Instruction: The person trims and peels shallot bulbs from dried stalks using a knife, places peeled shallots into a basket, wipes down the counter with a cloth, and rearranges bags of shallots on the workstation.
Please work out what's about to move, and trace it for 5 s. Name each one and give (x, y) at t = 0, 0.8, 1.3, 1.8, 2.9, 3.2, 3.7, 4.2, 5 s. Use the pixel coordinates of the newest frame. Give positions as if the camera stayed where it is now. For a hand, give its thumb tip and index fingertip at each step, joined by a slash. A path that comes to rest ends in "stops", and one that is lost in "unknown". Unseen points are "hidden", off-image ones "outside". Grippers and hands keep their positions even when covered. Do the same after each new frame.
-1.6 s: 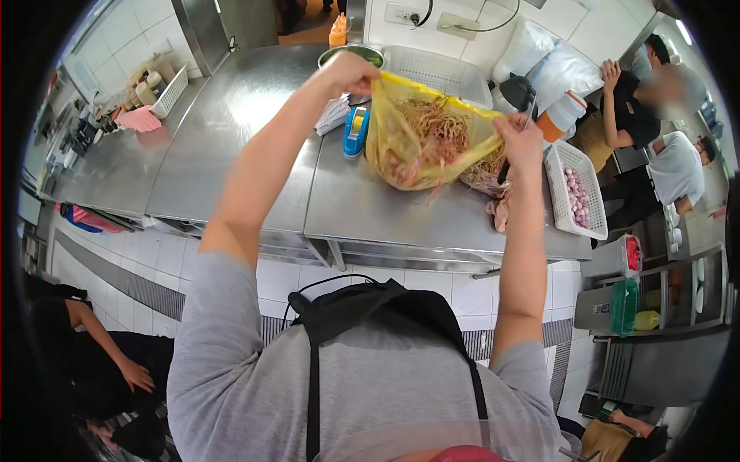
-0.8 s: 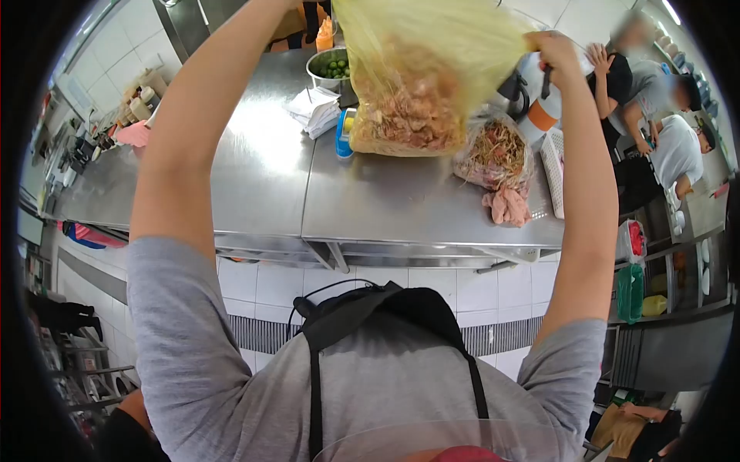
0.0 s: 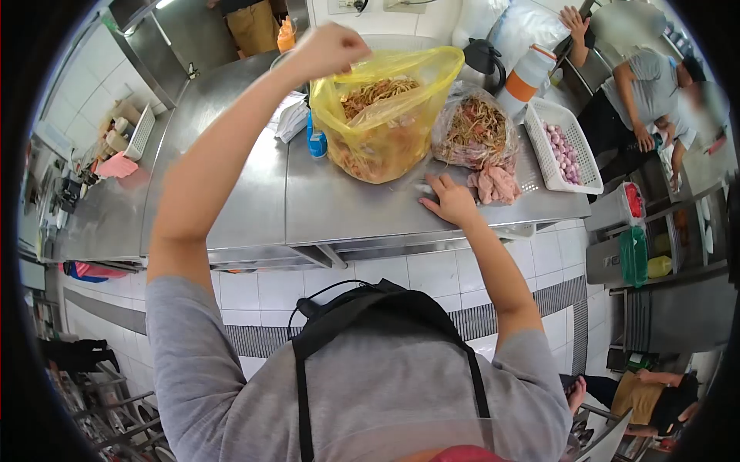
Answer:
yellow plastic bag of shallot peels: (379, 115) (380, 92) (216, 100) (193, 144) (246, 144) stops
clear plastic bag of shallots with dried stalks: (475, 129) (475, 129) (475, 129) (475, 129) (475, 129) (475, 129) (475, 129) (481, 135) (466, 63)
black-handled knife: (437, 191) (435, 170) (435, 170) (435, 170) (435, 170) (435, 170) (446, 185) (524, 211) (513, 199)
pink wiping cloth: (495, 185) (495, 185) (495, 185) (516, 156) (396, 206) (344, 168) (385, 161) stops
left hand: (360, 54)/(350, 52) (339, 30)/(310, 34) (158, 1)/(152, 14) (151, 106)/(149, 129) (283, 218)/(279, 209) (315, 221)/(320, 208) (413, 132)/(408, 114) (512, 117)/(502, 112) outside
right hand: (424, 200)/(431, 179) (417, 31)/(444, 40) (509, 118)/(517, 124) (511, 157)/(521, 148) (401, 206)/(398, 202) (376, 177)/(376, 170) (456, 187)/(459, 178) (522, 208)/(526, 213) (514, 198)/(519, 191)

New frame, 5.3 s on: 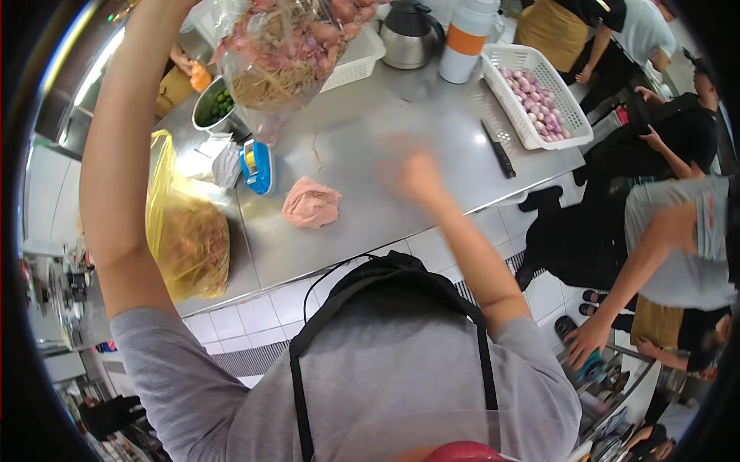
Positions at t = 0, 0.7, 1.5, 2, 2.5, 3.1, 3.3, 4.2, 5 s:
clear plastic bag of shallots with dried stalks: (329, 50) (197, 107) (227, 94) (226, 114) (276, 89) (398, 127) (390, 131) (355, 149) (327, 120)
pink wiping cloth: (311, 203) (396, 89) (468, 280) (310, 215) (490, 277) (465, 219) (482, 210) (395, 268) (463, 169)

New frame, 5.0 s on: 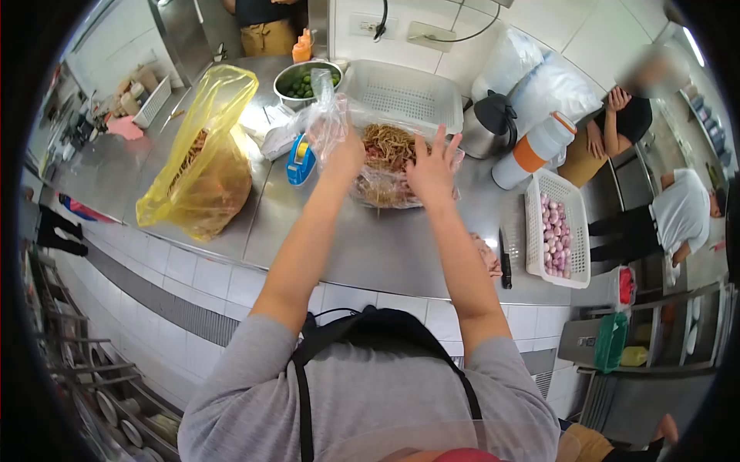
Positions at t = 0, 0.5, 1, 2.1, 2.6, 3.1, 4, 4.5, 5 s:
clear plastic bag of shallots with dried stalks: (391, 162) (394, 181) (393, 186) (413, 196) stops
black-handled knife: (504, 256) (504, 256) (504, 256) (505, 259) (488, 251) (492, 250) (420, 220) (425, 215) (448, 227)
small shallot bulb: hidden hidden hidden (411, 194) (394, 187) (401, 187) (409, 190) (411, 185) (413, 182)
left hand: (356, 135)/(339, 98) (344, 130)/(344, 129) (338, 154)/(338, 153) (413, 195)/(403, 188) (399, 193)/(397, 176) (407, 191)/(402, 175) (408, 194)/(409, 178) (411, 192)/(413, 172) (420, 190)/(414, 179)
right hand: (423, 158)/(424, 134) (438, 174)/(433, 160) (459, 169)/(454, 168) (501, 272)/(512, 264) (496, 262)/(499, 257) (484, 249)/(488, 237) (424, 197)/(417, 189) (431, 192)/(429, 196) (446, 192)/(439, 191)

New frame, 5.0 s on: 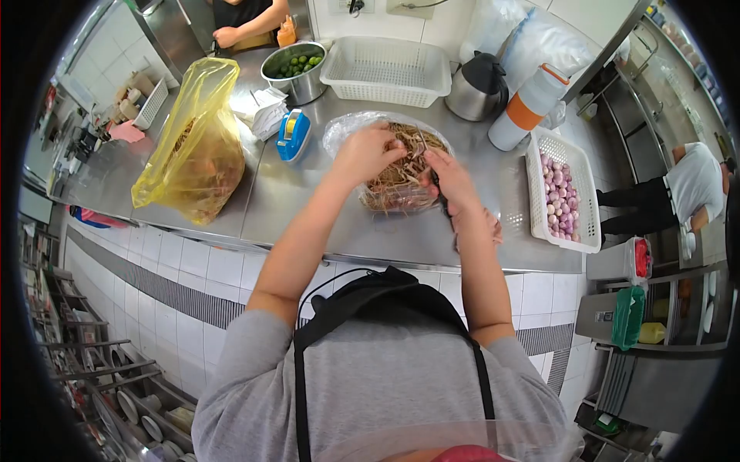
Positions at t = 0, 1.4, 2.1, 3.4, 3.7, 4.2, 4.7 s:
yellow plastic bag of shallot peels: (194, 147) (190, 163) (182, 185) (255, 178) (336, 190) (334, 195) (323, 192)
black-handled knife: (438, 187) (201, 100) (229, 169) (358, 86) hidden hidden hidden
stack of white paper slips on a holder: (261, 113) (261, 113) (261, 113) (261, 113) (261, 113) (252, 98) (230, 96)
left hand: (401, 148)/(395, 138) (167, 155)/(164, 156) (148, 162)/(156, 162) (201, 151)/(206, 158) (247, 147)/(250, 156) (257, 116)/(254, 112) (293, 144)/(277, 134)
right hand: (429, 148)/(422, 148) (202, 116)/(217, 100) (212, 169)/(220, 160) (354, 88)/(346, 99) (388, 141)/(390, 145) (394, 137)/(393, 141) (385, 129)/(382, 133)

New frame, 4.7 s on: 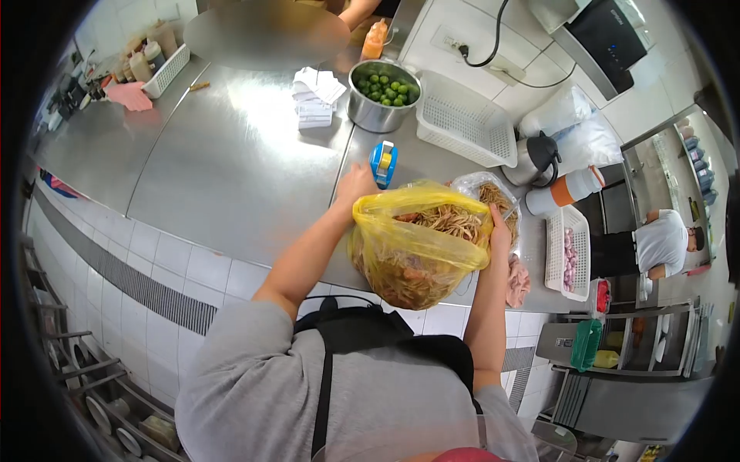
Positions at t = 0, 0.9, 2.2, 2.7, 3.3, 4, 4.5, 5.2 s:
yellow plastic bag of shallot peels: (419, 243) (422, 219) (393, 212) stops
black-handled knife: hidden (537, 187) (416, 242) (419, 244) (422, 233) (424, 243) (420, 234) (436, 236)
small shallot bulb: hidden hidden (396, 176) (412, 198) (415, 191) (398, 183) (403, 186) (390, 179)
blue tape dispenser: (384, 163) hidden (387, 143) stops
left hand: (390, 185)/(364, 164) (375, 154)/(363, 160) (390, 182)/(400, 161) (412, 205)/(415, 180) (407, 191)/(415, 171) (394, 188)/(400, 165) (399, 191)/(407, 169) (388, 182)/(394, 162)
right hand: (492, 202)/(482, 201) (510, 172)/(510, 181) (425, 222)/(416, 194) (426, 217)/(417, 201) (435, 206)/(428, 208) (426, 211)/(428, 188) (420, 215)/(420, 186) (437, 209)/(436, 184)

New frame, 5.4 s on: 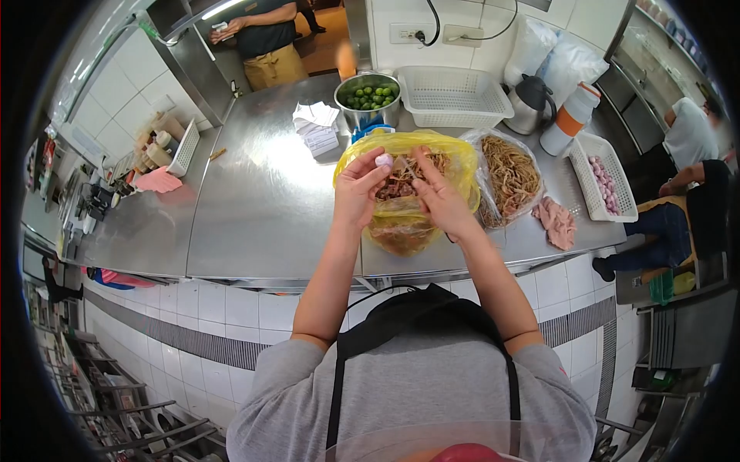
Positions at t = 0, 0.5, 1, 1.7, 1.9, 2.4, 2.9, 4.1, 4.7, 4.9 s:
black-handled knife: (434, 202) (423, 206) (419, 199) (431, 192) (423, 194) (425, 196) (421, 175) (546, 200) (583, 301) (589, 304)
small shallot bulb: (384, 161) (391, 159) (388, 155) (381, 155) (385, 155) (374, 152) (352, 219) (510, 134) hidden hidden
left hand: (384, 165)/(381, 147) (394, 166)/(389, 148) (383, 155)/(392, 141) (375, 153)/(380, 139) (384, 154)/(384, 141) (364, 153)/(372, 137) (372, 207)/(369, 204) (525, 139)/(518, 134) (627, 157)/(624, 154) (620, 176)/(621, 175)
right hand: (418, 172)/(413, 150) (411, 177)/(403, 155) (414, 175)/(404, 155) (423, 168)/(417, 145) (415, 170)/(411, 148) (417, 171)/(408, 156) (413, 183)/(418, 162) (538, 184)/(529, 182) (580, 285)/(576, 290) (586, 288)/(583, 293)

